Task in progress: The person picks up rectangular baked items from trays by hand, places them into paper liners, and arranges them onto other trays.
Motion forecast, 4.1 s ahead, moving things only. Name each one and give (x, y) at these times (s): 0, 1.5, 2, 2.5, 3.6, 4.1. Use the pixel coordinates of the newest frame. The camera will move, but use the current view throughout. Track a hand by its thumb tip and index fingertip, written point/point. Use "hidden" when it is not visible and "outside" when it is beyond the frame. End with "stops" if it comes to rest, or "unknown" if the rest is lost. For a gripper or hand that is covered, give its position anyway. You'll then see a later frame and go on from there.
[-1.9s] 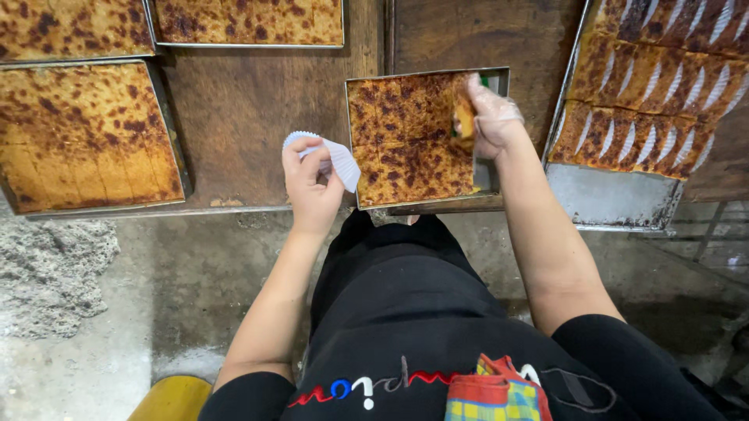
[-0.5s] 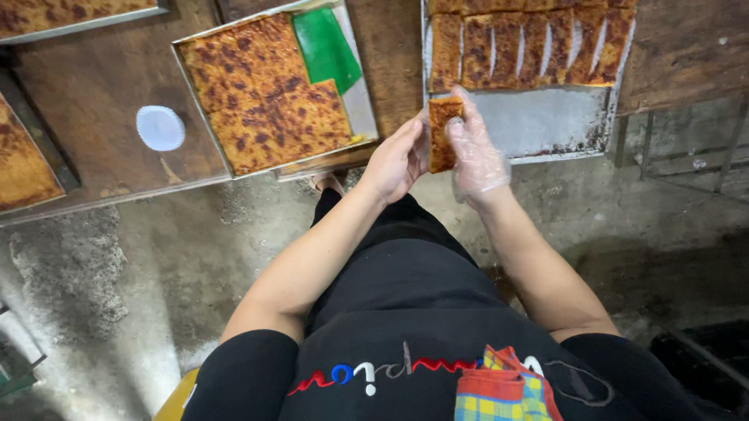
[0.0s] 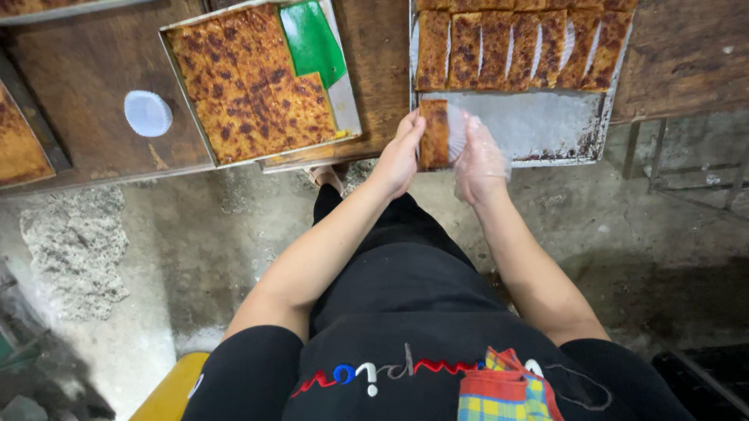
green plastic scraper: (312, 42) (338, 34) (341, 35) (341, 35) (379, 95) (373, 96)
rectangular browned cake slice: (434, 134) (415, 112) stops
white paper liner: (455, 132) hidden (434, 118) stops
white paper liner: hidden (166, 110) (119, 95) (160, 127) (231, 128) (229, 130)
left hand: (418, 119)/(428, 105) (179, 123)/(172, 126) (121, 120)/(121, 117) (167, 126)/(150, 113) (211, 112)/(221, 108) (203, 111)/(224, 107)
right hand: (471, 121)/(463, 109) (331, 24)/outside (338, 12)/outside (338, 19)/(349, 4) (381, 93)/(398, 78) (370, 101)/(385, 92)

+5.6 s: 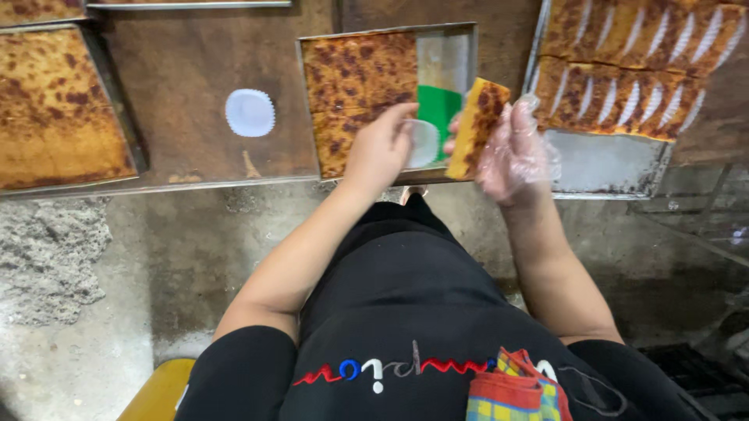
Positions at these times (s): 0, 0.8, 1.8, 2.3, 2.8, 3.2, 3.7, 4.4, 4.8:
green plastic scraper: (439, 117) (439, 117) (439, 117) (439, 117) (430, 122) (440, 120) (450, 72) (432, 76) (422, 77)
rectangular browned cake slice: (476, 129) (533, 153) (523, 150) (544, 152) (564, 154) stops
white paper liner: (419, 143) (577, 146) (562, 153) stops
white paper liner: hidden hidden hidden hidden (243, 100) (229, 89) (202, 59) (292, 25) (289, 26)
left hand: (405, 128)/(411, 109) (518, 138)/(527, 122) (514, 180)/(503, 124) (273, 141)/(254, 120) (263, 124)/(255, 120) (247, 119)/(233, 120) (231, 107)/(217, 91) (318, 71)/(290, 38) (319, 71)/(292, 41)
right hand: (527, 103)/(475, 99) (571, 153)/(585, 121) (522, 181)/(559, 123) (482, 141)/(481, 121) (438, 104)/(456, 81) (446, 117)/(461, 108) (465, 59)/(482, 47) (427, 51)/(451, 33) (411, 43)/(430, 34)

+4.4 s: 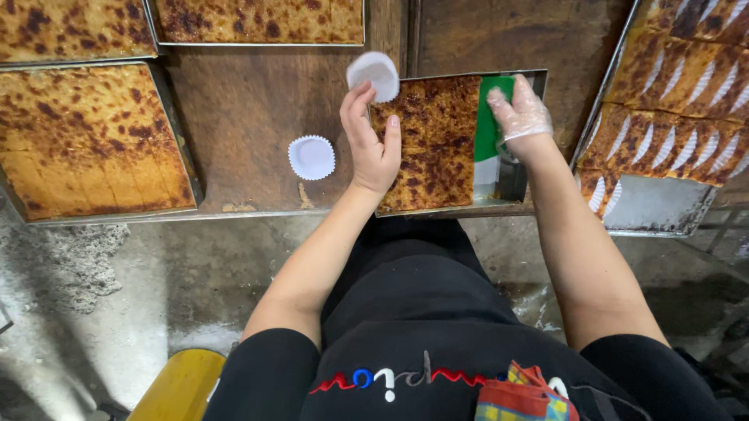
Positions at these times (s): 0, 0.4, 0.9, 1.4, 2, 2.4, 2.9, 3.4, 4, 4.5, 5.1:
green plastic scraper: (493, 117) (484, 119) (491, 85) (494, 74) (546, 152) (546, 152) (546, 152) (546, 152) (546, 152) (546, 152) (507, 99)
rectangular browned cake slice: (468, 110) (468, 110) (472, 114) (470, 118) outside outside outside (726, 288) (683, 297) outside outside
white paper liner: (372, 77) (421, 129) (378, 196) (359, 302) outside outside outside outside outside outside outside
white paper liner: hidden hidden hidden hidden hidden hidden hidden hidden hidden (297, 145) (306, 118)
left hand: (392, 119)/(370, 90) (392, 118)/(371, 92) (390, 119)/(369, 95) (367, 131)/(358, 129) (511, 156)/(532, 131) (576, 136)/(597, 116) (580, 166)/(598, 149) (590, 208)/(567, 178) (420, 178)/(417, 158) (331, 165)/(314, 148) (332, 134)/(322, 131)
right hand: (489, 92)/(512, 73) (477, 86)/(493, 75) (465, 94)/(476, 98) (480, 73)/(482, 74) (613, 122)/(548, 119) (642, 159)/(618, 122) (632, 195)/(661, 158) (619, 208)/(607, 188) (545, 225)/(581, 193) (488, 148)/(496, 120) (504, 53)/(521, 35)

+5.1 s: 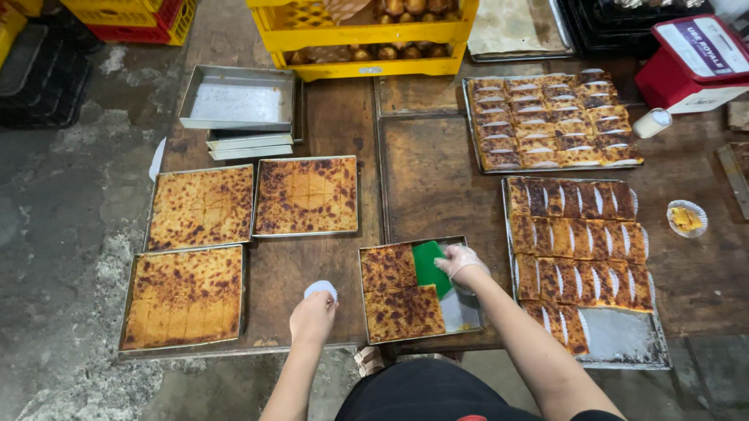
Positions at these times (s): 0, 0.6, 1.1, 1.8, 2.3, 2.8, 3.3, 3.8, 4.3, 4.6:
green plastic scraper: (431, 268) (452, 295) (445, 294) (444, 294) (428, 322) stops
rectangular browned cake slice: (432, 310) (432, 310) (432, 310) (432, 310) (436, 299) (433, 299) (434, 298) (437, 300) (402, 292) (404, 298)
white paper liner: (321, 294) (344, 287) (358, 308) (359, 306) (355, 309) (356, 311) (354, 312) (377, 309) (392, 301) (401, 317)
left hand: (335, 303)/(329, 303) (335, 297)/(340, 297) (352, 297)/(358, 295) (350, 299)/(356, 298) (345, 304)/(351, 300) (352, 308)/(356, 301) (353, 317)/(356, 306) (375, 311)/(376, 297) (396, 308)/(390, 281) (397, 300)/(405, 290)
right hand: (437, 261)/(447, 256) (459, 293)/(467, 282) (449, 296)/(457, 285) (447, 300)/(456, 278) (424, 291)/(433, 281) (420, 289)/(429, 291) (422, 286)/(433, 290) (447, 283)/(432, 291) (425, 281)/(407, 280) (424, 282)/(407, 280)

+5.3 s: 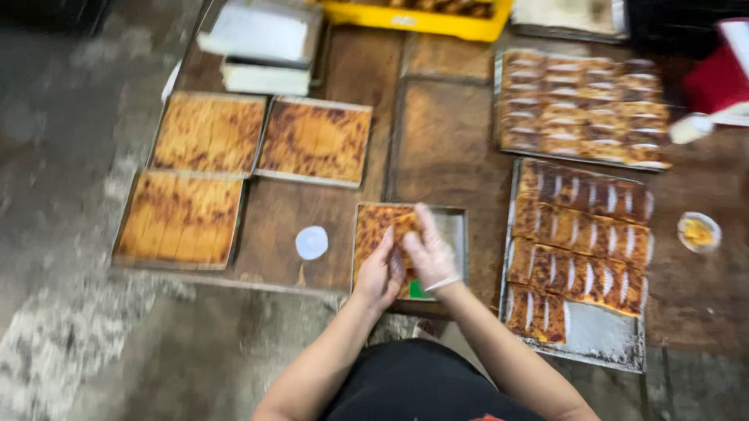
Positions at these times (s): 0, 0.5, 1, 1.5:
rectangular browned cake slice: (404, 240) (437, 243) (524, 311) (522, 384)
white paper liner: (429, 263) (455, 244) (502, 326) (538, 388)
left hand: (387, 238)/(401, 229) (419, 230)/(434, 215) (534, 308)/(517, 271) (441, 322)/(440, 308)
right hand: (408, 236)/(421, 207) (479, 227)/(458, 219) (571, 317)/(533, 296) (559, 379)/(534, 367)

